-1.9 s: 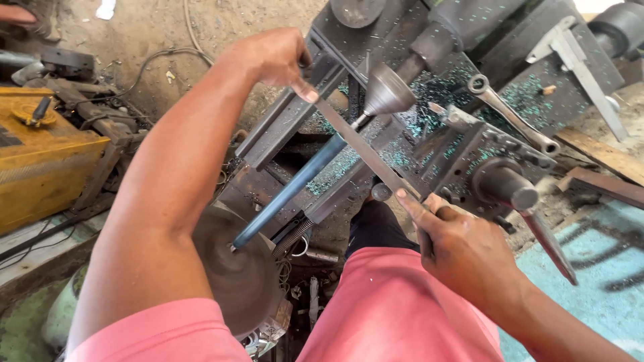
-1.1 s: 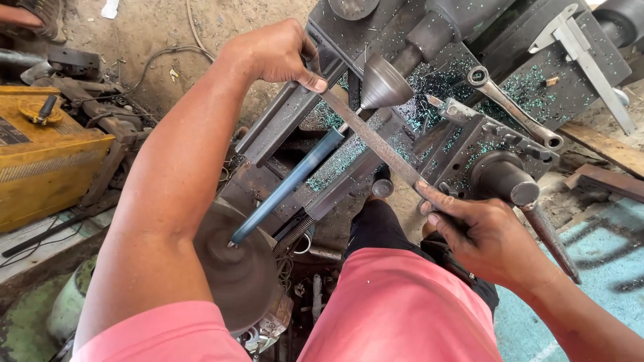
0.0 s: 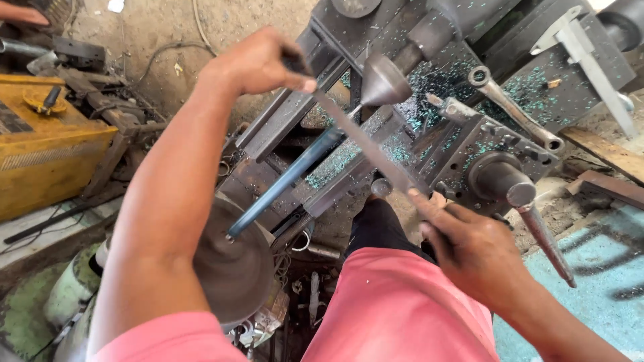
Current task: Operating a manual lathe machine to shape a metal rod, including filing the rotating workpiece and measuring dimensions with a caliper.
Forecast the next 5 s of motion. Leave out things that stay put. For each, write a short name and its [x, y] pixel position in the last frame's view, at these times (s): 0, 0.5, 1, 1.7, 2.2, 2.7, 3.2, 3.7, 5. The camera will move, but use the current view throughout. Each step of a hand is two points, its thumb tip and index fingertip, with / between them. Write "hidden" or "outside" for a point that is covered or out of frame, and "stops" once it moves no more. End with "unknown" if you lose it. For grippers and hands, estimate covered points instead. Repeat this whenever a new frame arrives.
flat metal hand file: [366, 147] [362, 141] [359, 141] [356, 145] [365, 134] [376, 160] [368, 159] [365, 150] [395, 159]
left hand: [316, 91]/[307, 85] [311, 89]/[307, 74] [315, 73]/[300, 59] [306, 83]/[286, 84] [321, 52]/[299, 54] [325, 93]/[306, 98] [323, 98]/[304, 98] [316, 80]/[304, 84] [348, 103]/[329, 93]
right hand: [426, 231]/[410, 196] [420, 222]/[397, 187] [409, 216]/[397, 186] [406, 216]/[392, 188] [411, 230]/[407, 186] [439, 232]/[419, 204] [430, 234]/[410, 209] [425, 225]/[412, 214] [464, 254]/[447, 216]

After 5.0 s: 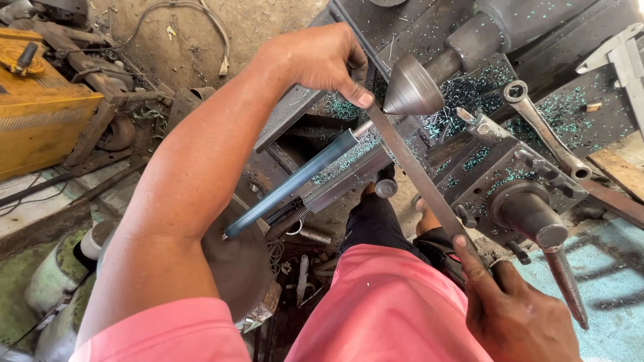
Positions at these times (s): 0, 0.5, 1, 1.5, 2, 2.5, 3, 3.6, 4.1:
flat metal hand file: [415, 173] [414, 175] [423, 179] [426, 173] [424, 179] [423, 185] [426, 178] outside [424, 288]
left hand: [369, 106]/[349, 93] [368, 105]/[354, 90] [371, 108]/[356, 101] [374, 105]/[364, 85] [374, 106]/[361, 83] [376, 108]/[361, 79] [376, 106]/[360, 68] [311, 53]/[297, 85] outside/[510, 334]
right hand: [475, 278]/[463, 238] [473, 288]/[458, 239] [492, 299]/[469, 242] [496, 303]/[468, 236] [498, 304]/[472, 241] [493, 307]/[467, 239] [494, 300]/[469, 237] outside [569, 361]/[573, 306]

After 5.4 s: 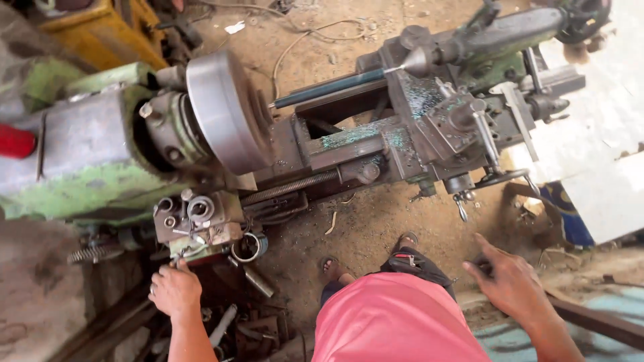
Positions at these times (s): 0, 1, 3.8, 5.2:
piece of sandpaper: hidden hidden [218, 274] [381, 85]
orange-handled switch lever: [179, 265] [197, 274] stops
left hand: [182, 261]/[164, 271] [303, 302]/[297, 316] [203, 317]/[203, 314] [391, 85]/[381, 76]
right hand: [466, 266]/[474, 233] [485, 324]/[502, 336] [295, 248]/[289, 211] [379, 96]/[378, 96]

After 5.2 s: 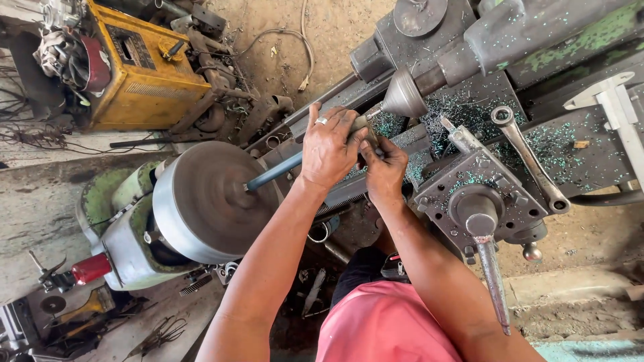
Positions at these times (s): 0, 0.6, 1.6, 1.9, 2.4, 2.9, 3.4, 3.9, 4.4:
piece of sandpaper: [358, 127] [356, 129] [331, 144] [342, 139] [346, 139] [302, 219] outside hidden hidden
left hand: [369, 129]/[355, 115] [364, 135]/[351, 119] [339, 149]/[328, 135] [348, 147]/[338, 130] [347, 149]/[336, 132] [290, 231]/[266, 206] outside outside [299, 332]/[298, 327]
right hand: [361, 140]/[360, 140] [360, 141]/[358, 141] [338, 153]/[338, 153] [349, 149]/[347, 148] [348, 150]/[348, 152] [315, 219]/[320, 220] [382, 252]/[384, 240] [474, 271]/[481, 261] [638, 308]/outside

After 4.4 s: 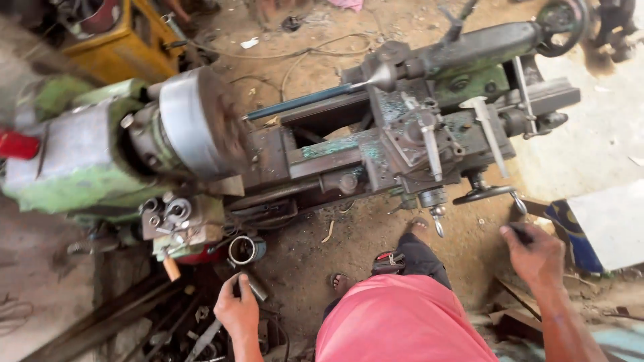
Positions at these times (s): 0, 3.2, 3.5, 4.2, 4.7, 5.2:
lathe tailstock with cone center and handwheel: [447, 86] [447, 86] [447, 86] [481, 43] [480, 53] [474, 52]
right hand: [504, 229]/[510, 227] outside outside/[527, 5] [439, 17]/[440, 29] [439, 25]/[443, 31] [447, 31]/[455, 36]

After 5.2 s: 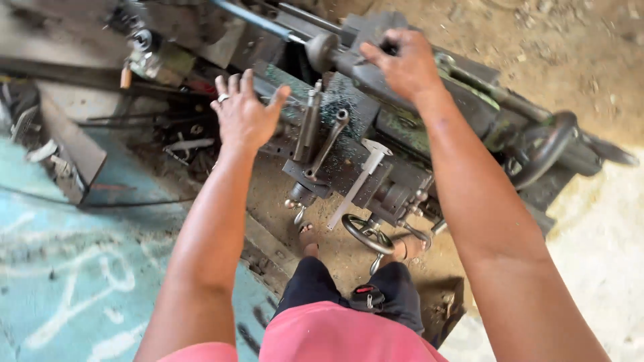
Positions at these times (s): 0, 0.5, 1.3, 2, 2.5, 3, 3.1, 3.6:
lathe tailstock with cone center and handwheel: [433, 96] [425, 99] [471, 114] [458, 103] [467, 110] stops
left hand: [287, 84]/[245, 67] [289, 85]/[248, 69] [291, 84]/[241, 69] [216, 54]/[186, 21] unknown
right hand: [360, 45]/[374, 58] [377, 53]/[392, 68] [445, 69]/[449, 86] [478, 71]/[484, 58] [372, 177]/[373, 173] [360, 172]/[364, 169] [362, 170]/[365, 171] [304, 46]/[322, 57]

